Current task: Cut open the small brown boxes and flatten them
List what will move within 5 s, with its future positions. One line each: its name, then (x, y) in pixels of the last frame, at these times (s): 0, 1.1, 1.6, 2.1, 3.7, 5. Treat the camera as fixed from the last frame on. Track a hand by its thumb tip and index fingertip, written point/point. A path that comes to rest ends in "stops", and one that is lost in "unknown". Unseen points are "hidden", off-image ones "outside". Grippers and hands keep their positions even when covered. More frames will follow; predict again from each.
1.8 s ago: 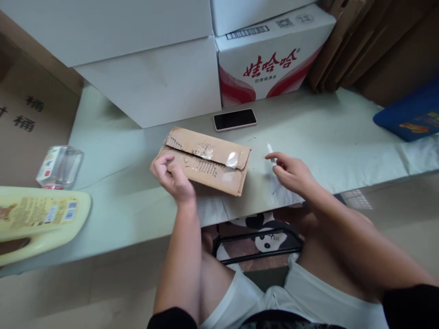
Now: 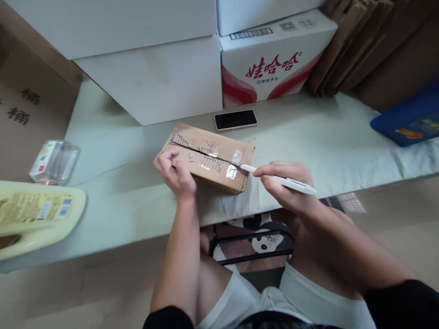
small brown cardboard box: (207, 158) (216, 165) (225, 152) (224, 152) (241, 157) (396, 36)
white utility knife: (278, 179) (263, 156) stops
right hand: (263, 175)/(253, 183) (258, 195)/(247, 154) (252, 180)/(252, 172) (259, 162)/(254, 164) (293, 181)/(294, 189) (351, 102)/(352, 100)

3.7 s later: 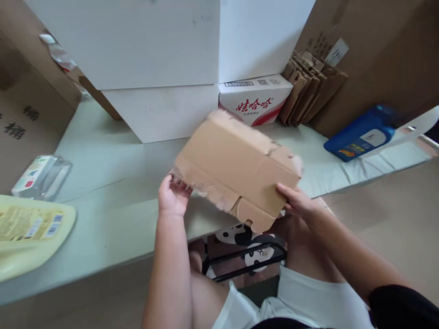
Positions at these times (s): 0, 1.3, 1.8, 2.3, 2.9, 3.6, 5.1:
small brown cardboard box: (237, 171) (326, 96) (324, 97) (313, 91) hidden hidden hidden
small brown cardboard box: (96, 94) (96, 94) (96, 94) (96, 94) (96, 94) (141, 179) (215, 145)
left hand: (173, 175)/(174, 176) (168, 176)/(173, 180) (177, 168)/(180, 172) (170, 169)/(174, 173) (125, 194)/(131, 196) (88, 209)/(88, 203) (189, 169)/(208, 182)
right hand: (279, 185)/(281, 193) (310, 132)/(310, 130) (301, 119)/(309, 117) (294, 114)/(293, 111) (110, 140)/(97, 133) (181, 174)/(190, 178) (245, 183)/(239, 159)

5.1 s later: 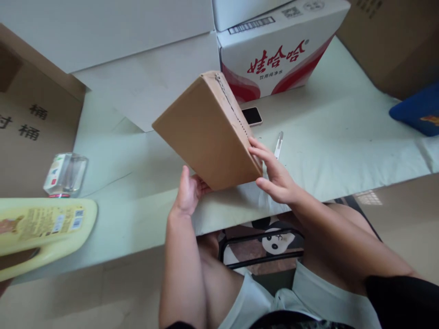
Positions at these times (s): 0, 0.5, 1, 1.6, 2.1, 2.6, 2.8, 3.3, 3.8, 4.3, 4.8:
small brown cardboard box: (208, 133) (222, 153) (205, 158) (208, 157) (216, 155) (222, 156) (220, 154) (221, 152) (221, 152) (222, 156) (221, 156)
white utility knife: (279, 146) (279, 146) (279, 146) (279, 146) (279, 149) (304, 166) (285, 192) (273, 199) (266, 194) (294, 201) (293, 150)
left hand: (185, 163)/(212, 175) (198, 169)/(225, 194) (178, 172)/(175, 155) (196, 174)/(201, 164) (229, 184)/(229, 169) (248, 190)/(241, 178) (250, 188)/(237, 180) (247, 187)/(240, 177) (250, 188)/(240, 178) (247, 189)/(240, 179) (249, 190)/(225, 173)
right hand: (254, 184)/(245, 149) (253, 190)/(243, 164) (241, 209)/(224, 200) (269, 172)/(266, 161) (279, 160)/(279, 156) (314, 181)/(317, 169) (298, 197)/(295, 197) (279, 208)/(280, 213) (279, 214)/(277, 226) (293, 203)/(291, 218) (280, 179)/(276, 179)

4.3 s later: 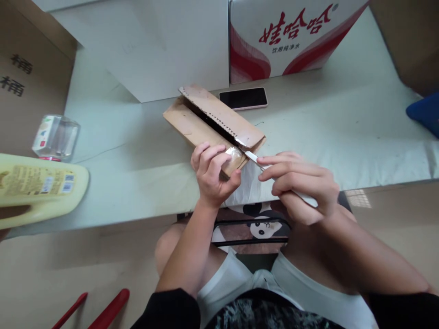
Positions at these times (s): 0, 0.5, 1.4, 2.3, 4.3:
small brown cardboard box: (214, 130) (213, 130) (184, 118) (216, 119) (237, 170)
white utility knife: (281, 178) (292, 130) (282, 151) stops
left hand: (238, 170)/(232, 159) (240, 172)/(217, 151) (164, 151)/(158, 149) (169, 145)/(189, 146) (191, 148)/(207, 155)
right hand: (282, 187)/(277, 202) (274, 165)/(270, 165) (257, 165)/(260, 159) (242, 155)/(247, 137) (278, 147)/(276, 122)

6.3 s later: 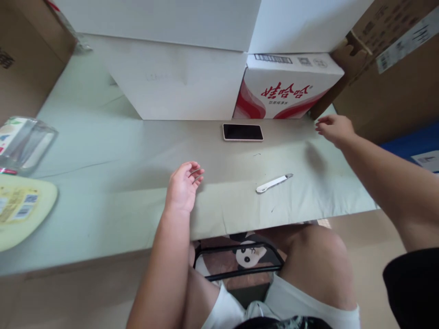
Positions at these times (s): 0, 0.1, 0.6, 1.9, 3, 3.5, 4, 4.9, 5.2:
small brown cardboard box: hidden hidden (44, 80) (118, 208) (225, 201) (211, 193) (237, 143) (260, 174) (231, 175)
left hand: (191, 163)/(193, 166) (189, 164)/(191, 166) (162, 170)/(166, 166) unknown
right hand: (317, 126)/(314, 124) (302, 134)/(298, 131) (195, 153)/(187, 149) (222, 204)/(215, 212) (255, 209)/(243, 194) (252, 189)/(240, 178) (256, 204)/(247, 169) (263, 199)/(250, 185) (265, 178)/(259, 173)

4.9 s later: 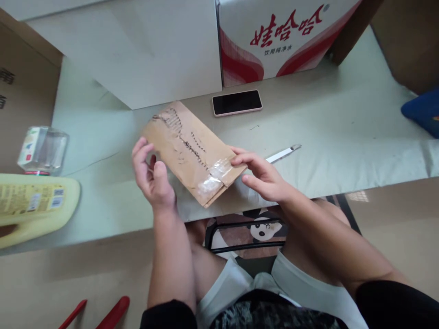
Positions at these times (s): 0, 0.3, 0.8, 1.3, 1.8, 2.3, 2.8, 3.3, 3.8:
small brown cardboard box: (193, 153) (193, 155) (193, 156) (202, 149) (206, 148) stops
white utility knife: (281, 154) (281, 154) (275, 144) (302, 150) (279, 198) (278, 198) (276, 213) (270, 211) (261, 217)
right hand: (242, 180)/(231, 165) (257, 154)/(254, 149) (269, 160)/(271, 158) (289, 167)/(294, 153) (271, 214)/(258, 193) (262, 203)/(260, 190) (265, 224)/(262, 214) (254, 210)/(265, 211) (244, 213)/(242, 215)

